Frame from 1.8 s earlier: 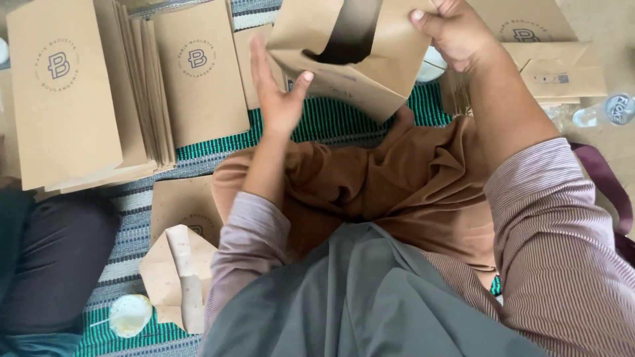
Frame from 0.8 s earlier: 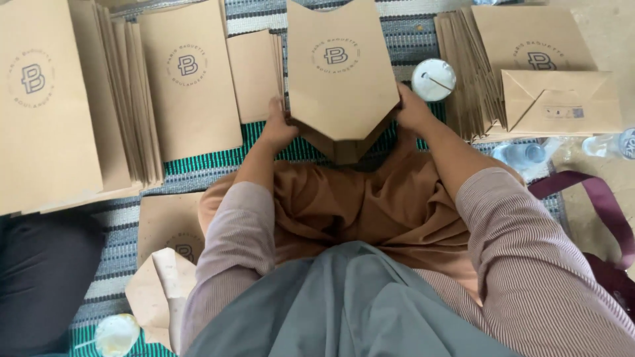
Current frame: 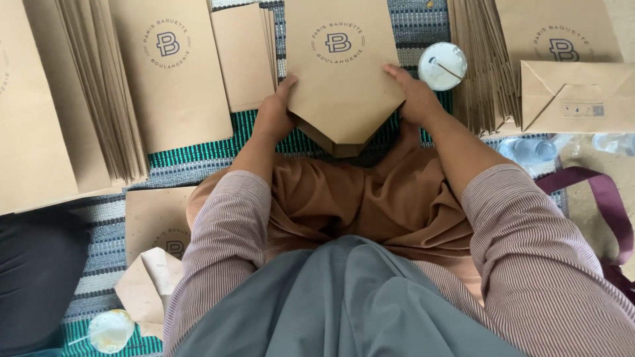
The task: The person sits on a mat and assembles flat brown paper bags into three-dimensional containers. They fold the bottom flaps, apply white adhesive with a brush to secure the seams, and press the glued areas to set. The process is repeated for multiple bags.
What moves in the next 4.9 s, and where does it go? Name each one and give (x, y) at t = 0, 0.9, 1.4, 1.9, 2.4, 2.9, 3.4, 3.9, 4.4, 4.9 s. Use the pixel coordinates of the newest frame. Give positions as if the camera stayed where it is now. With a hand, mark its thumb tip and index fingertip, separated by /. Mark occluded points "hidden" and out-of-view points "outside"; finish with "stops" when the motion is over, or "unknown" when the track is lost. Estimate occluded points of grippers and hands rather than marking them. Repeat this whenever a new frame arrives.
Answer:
left hand: (299, 114)/(293, 75) (291, 112)/(293, 69) (297, 113)/(299, 78) (300, 120)/(303, 94) (297, 121)/(307, 97) (306, 105)/(297, 80) (300, 103)/(293, 76) (301, 101)/(298, 79) (297, 98)/(293, 99) (296, 97)/(291, 96)
right hand: (391, 99)/(385, 65) (384, 89)/(383, 55) (394, 95)/(378, 73) (387, 107)/(374, 82) (386, 106)/(377, 82) (377, 97)/(381, 67) (384, 93)/(378, 65) (389, 87)/(382, 69) stops

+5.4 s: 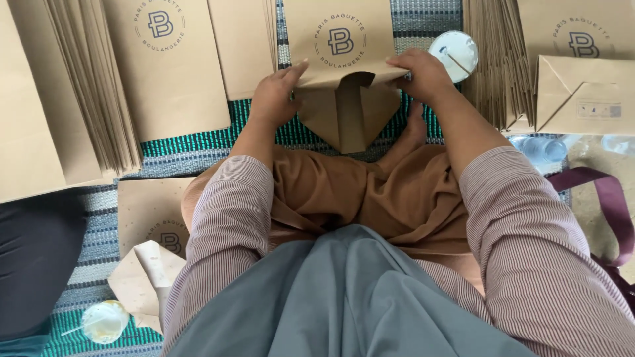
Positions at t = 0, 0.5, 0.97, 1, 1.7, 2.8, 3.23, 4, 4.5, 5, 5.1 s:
brown paper bag with logo: (343, 56) (344, 65) stops
left hand: (296, 101)/(306, 61) (295, 123)/(319, 106) (304, 124)/(322, 104) (305, 123)/(322, 104) (299, 119)/(312, 101) (297, 88)/(289, 65) (339, 96)/(350, 77) (350, 102)/(351, 71) (354, 99)/(351, 71) (342, 91)/(342, 66) (340, 90)/(343, 66)
right hand: (393, 81)/(387, 60) (408, 105)/(378, 93) (392, 125)/(371, 97) (395, 123)/(371, 97) (385, 126)/(375, 94) (384, 79)/(395, 63) (384, 79)/(395, 69) (383, 79)/(396, 72) (348, 97)/(358, 65) (355, 91)/(357, 64) (355, 88)/(358, 64)

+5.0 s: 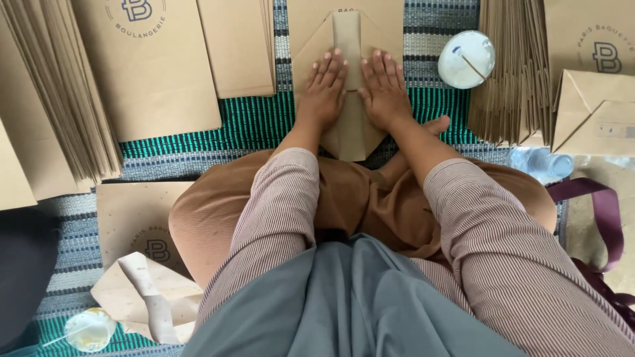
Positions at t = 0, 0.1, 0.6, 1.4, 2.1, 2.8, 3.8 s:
left hand: (345, 88)/(347, 61) (344, 87)/(348, 61) (339, 82)/(331, 53) (338, 78)/(333, 51) (334, 60)/(335, 42) (336, 54)/(337, 33) (336, 81)/(332, 50)
right hand: (360, 89)/(364, 59) (361, 86)/(364, 59) (357, 87)/(365, 55) (360, 73)/(358, 55) (357, 52)/(358, 30) (359, 49)/(357, 19) (356, 53)/(356, 31)

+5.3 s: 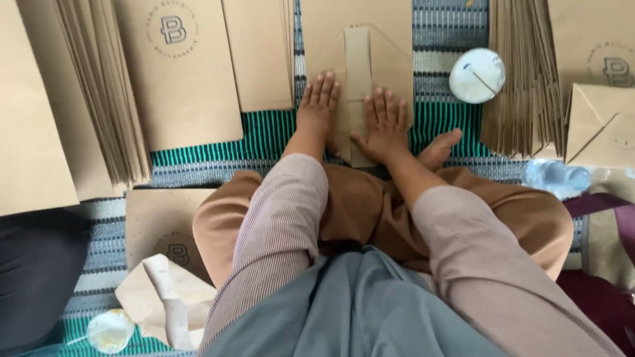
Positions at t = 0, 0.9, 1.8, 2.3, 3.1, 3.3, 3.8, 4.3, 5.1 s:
rectangular brown cardboard insert: (258, 54) (258, 54) (258, 54) (259, 48) (331, 47) (372, 104) stops
thin glue brush stick: (482, 81) (482, 81) (482, 81) (482, 81) (472, 78) (470, 78) (470, 75) (462, 80) (369, 100)
left hand: (331, 135)/(338, 84) (354, 99)/(341, 67) (361, 72)/(347, 37) (311, 84)/(295, 42) (288, 95)/(295, 92) (322, 117)/(329, 115) (327, 134)/(330, 117) (323, 118)/(322, 102) (319, 119)/(323, 108)
right hand: (348, 134)/(366, 98) (347, 167)/(354, 107) (362, 79)/(376, 51) (358, 85)/(374, 51) (462, 81)/(463, 62) (473, 83)/(477, 77) (478, 81)/(484, 84) (471, 83)/(467, 89) (377, 102)/(369, 101)

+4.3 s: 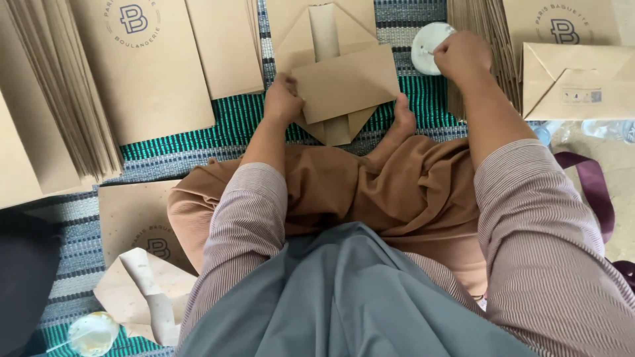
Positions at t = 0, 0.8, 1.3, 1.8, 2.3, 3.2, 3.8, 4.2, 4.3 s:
rectangular brown cardboard insert: (345, 83) (339, 84) (335, 89) (333, 88) (334, 89) (338, 86) stops
thin glue brush stick: (433, 53) (342, 76) (329, 91) (349, 74) (353, 98) (435, 50) (440, 43) (380, 78) (383, 89)
right hand: (441, 55)/(437, 62) (349, 77)/(342, 77) (332, 92)/(336, 92) (354, 75)/(348, 76) (357, 101)/(354, 102) (449, 56)/(438, 53) (448, 43)/(435, 46) (395, 80)/(384, 80) (396, 91)/(387, 90)

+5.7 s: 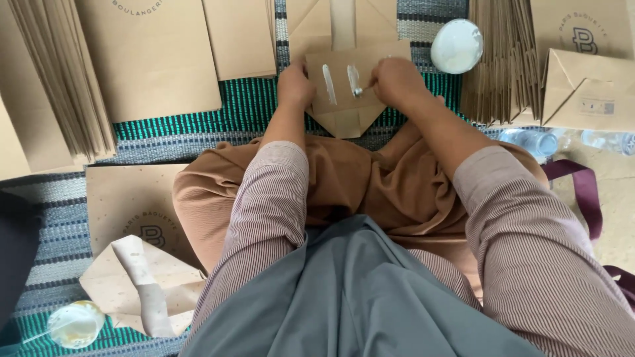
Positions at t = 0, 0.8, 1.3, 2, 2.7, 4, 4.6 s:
rectangular brown cardboard insert: (358, 76) (357, 77) (359, 77) (376, 61) (370, 60) (351, 61) (351, 62)
thin glue brush stick: (368, 88) (369, 72) (456, 42) (461, 46) (468, 50) stops
left hand: (306, 82)/(312, 72) (305, 82)/(312, 71) (308, 83)/(309, 73) (320, 80)/(320, 64) (315, 62)/(312, 36) (322, 75)/(314, 40) (324, 75)/(315, 41)
right hand: (382, 83)/(373, 87) (382, 69)/(372, 71) (460, 49)/(459, 46) (428, 58)/(422, 57) (423, 62)/(421, 61) (397, 61)/(398, 57) (399, 62)/(406, 66)

